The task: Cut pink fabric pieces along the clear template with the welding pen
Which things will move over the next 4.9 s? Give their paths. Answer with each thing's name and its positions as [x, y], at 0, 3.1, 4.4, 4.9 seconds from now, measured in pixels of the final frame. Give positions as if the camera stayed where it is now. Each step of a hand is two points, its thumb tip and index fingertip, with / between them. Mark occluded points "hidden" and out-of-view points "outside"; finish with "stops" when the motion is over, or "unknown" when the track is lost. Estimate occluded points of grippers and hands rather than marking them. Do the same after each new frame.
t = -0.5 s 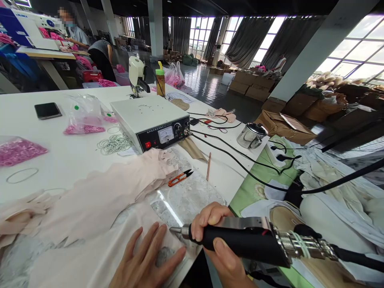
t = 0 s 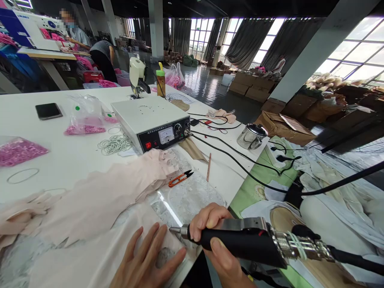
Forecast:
black corded welding pen: [247, 243] [259, 244] [242, 240] [247, 238]
pale pink fabric piece: [111, 253] outside [113, 279] [121, 268]
left hand: outside/[184, 249] outside [123, 286]/[153, 270] [130, 262]/[160, 254]
right hand: [214, 238]/[211, 229] [246, 235]/[238, 222] [225, 229]/[222, 215] [233, 228]/[229, 214]

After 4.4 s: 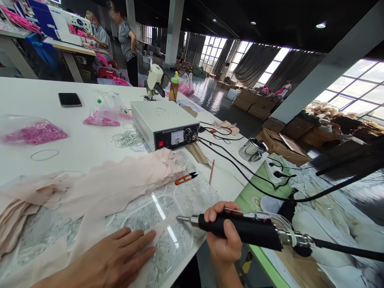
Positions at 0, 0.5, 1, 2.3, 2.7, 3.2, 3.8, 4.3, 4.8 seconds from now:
black corded welding pen: [245, 230] [249, 229] [250, 226] [243, 222] [242, 220] [246, 225] [232, 224] [226, 222] [230, 228]
pale pink fabric piece: [123, 256] [128, 250] stops
left hand: [130, 265]/[159, 253] [140, 243]/[166, 240] [135, 242]/[165, 238] [132, 247]/[169, 235] [131, 246]/[168, 235] [132, 248]/[166, 238] [144, 244]/[165, 237] stops
right hand: [230, 221]/[228, 210] [237, 221]/[234, 209] [239, 220]/[234, 207] [230, 217]/[226, 207] [225, 215]/[223, 209] [229, 221]/[225, 214] [214, 220]/[211, 212] [207, 220]/[205, 213] [213, 226]/[210, 218]

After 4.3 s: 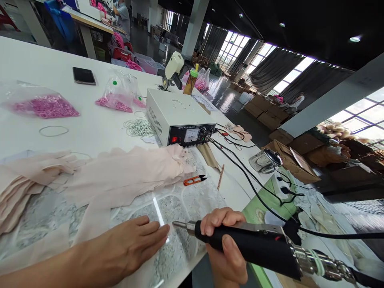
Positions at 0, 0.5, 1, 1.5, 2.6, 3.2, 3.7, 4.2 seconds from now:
black corded welding pen: [256, 246] [260, 255] [272, 256] [281, 263] [304, 285] outside outside outside
pale pink fabric piece: [129, 252] [129, 252] [129, 252] [116, 259] [127, 241] [132, 241] stops
left hand: [152, 246]/[171, 240] [151, 245]/[170, 241] [147, 243]/[171, 243] [102, 258]/[139, 251] [130, 254]/[154, 240] [145, 258]/[161, 239] [150, 269]/[162, 240] [153, 278]/[165, 241]
right hand: [230, 238]/[227, 229] [238, 247]/[232, 236] [245, 246]/[239, 234] [250, 249]/[244, 234] [267, 271]/[258, 253] [272, 276]/[262, 260] [275, 284]/[262, 264] outside/[269, 270]

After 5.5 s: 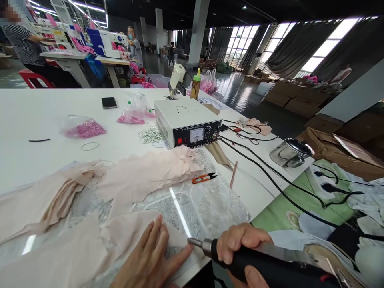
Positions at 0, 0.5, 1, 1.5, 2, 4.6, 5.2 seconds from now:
black corded welding pen: [276, 266] [266, 262] [256, 254] [254, 253] [246, 245] [277, 271] [293, 230]
pale pink fabric piece: [141, 236] [139, 235] [139, 235] [139, 235] [139, 235] [140, 234] [161, 229]
left hand: [176, 287]/[194, 245] [183, 287]/[193, 243] [184, 286]/[192, 241] outside/[191, 242] [178, 273]/[192, 245] [161, 238]/[170, 234] [186, 199]/[185, 195]
right hand: [254, 264]/[246, 246] [244, 259]/[237, 245] [233, 250]/[228, 240] [223, 245]/[221, 239] [214, 236]/[213, 228] [249, 258]/[241, 243] [261, 213]/[259, 206]

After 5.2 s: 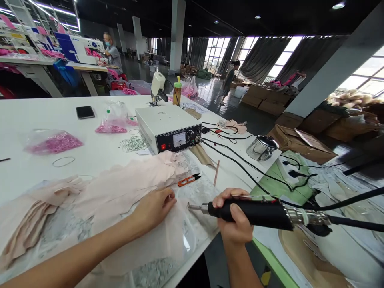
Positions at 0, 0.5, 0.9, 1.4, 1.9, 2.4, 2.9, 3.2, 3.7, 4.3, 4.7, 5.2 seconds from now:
black corded welding pen: [258, 214] [269, 242] [270, 248] [270, 251] [272, 255] [273, 254] [274, 254] [277, 257] [274, 258] [275, 262] [274, 266] [287, 272]
pale pink fabric piece: [150, 238] [157, 230] [161, 229] [160, 225] [154, 231] [154, 231] [154, 231] [154, 231] [154, 231] [154, 231] [154, 231] [157, 224]
left hand: [173, 204]/[172, 200] [185, 224]/[194, 221] [188, 217]/[186, 227] [188, 226]/[193, 235] [185, 233]/[187, 239] [183, 233]/[190, 238] [183, 234]/[189, 238] [180, 237]/[187, 240] [181, 234]/[188, 240] [181, 234]/[188, 240] [181, 235]/[187, 240] [177, 232]/[189, 238]
right hand: [234, 204]/[233, 198] [256, 235]/[251, 223] [259, 242]/[255, 227] [257, 244]/[254, 229] [259, 250]/[253, 234] [257, 248]/[253, 233] [257, 248]/[253, 233] [260, 250]/[254, 234] [253, 250]/[249, 235] [251, 251]/[246, 240] [249, 255]/[244, 243] [255, 259]/[250, 244]

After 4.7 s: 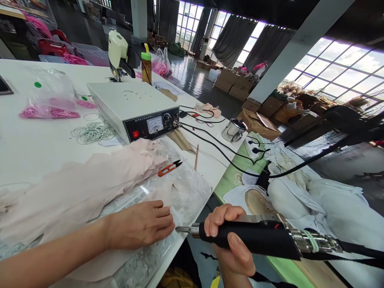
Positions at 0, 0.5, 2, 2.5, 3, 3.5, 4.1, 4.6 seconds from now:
black corded welding pen: [255, 237] [264, 239] [263, 240] [267, 245] [266, 240] [251, 231] [254, 229] [247, 220]
pale pink fabric piece: [135, 232] [137, 223] [147, 211] stops
left hand: [166, 228]/[173, 230] [162, 226]/[175, 228] [156, 218]/[173, 220] [152, 218]/[172, 217] [156, 221]/[173, 222] [157, 221]/[173, 222] [154, 222]/[172, 222] [153, 220]/[172, 221]
right hand: [234, 233]/[229, 223] [239, 236]/[234, 223] [228, 237]/[230, 223] [230, 240]/[231, 225] [233, 233]/[229, 220] [219, 223]/[219, 213] [220, 219]/[222, 210] [218, 213]/[218, 204]

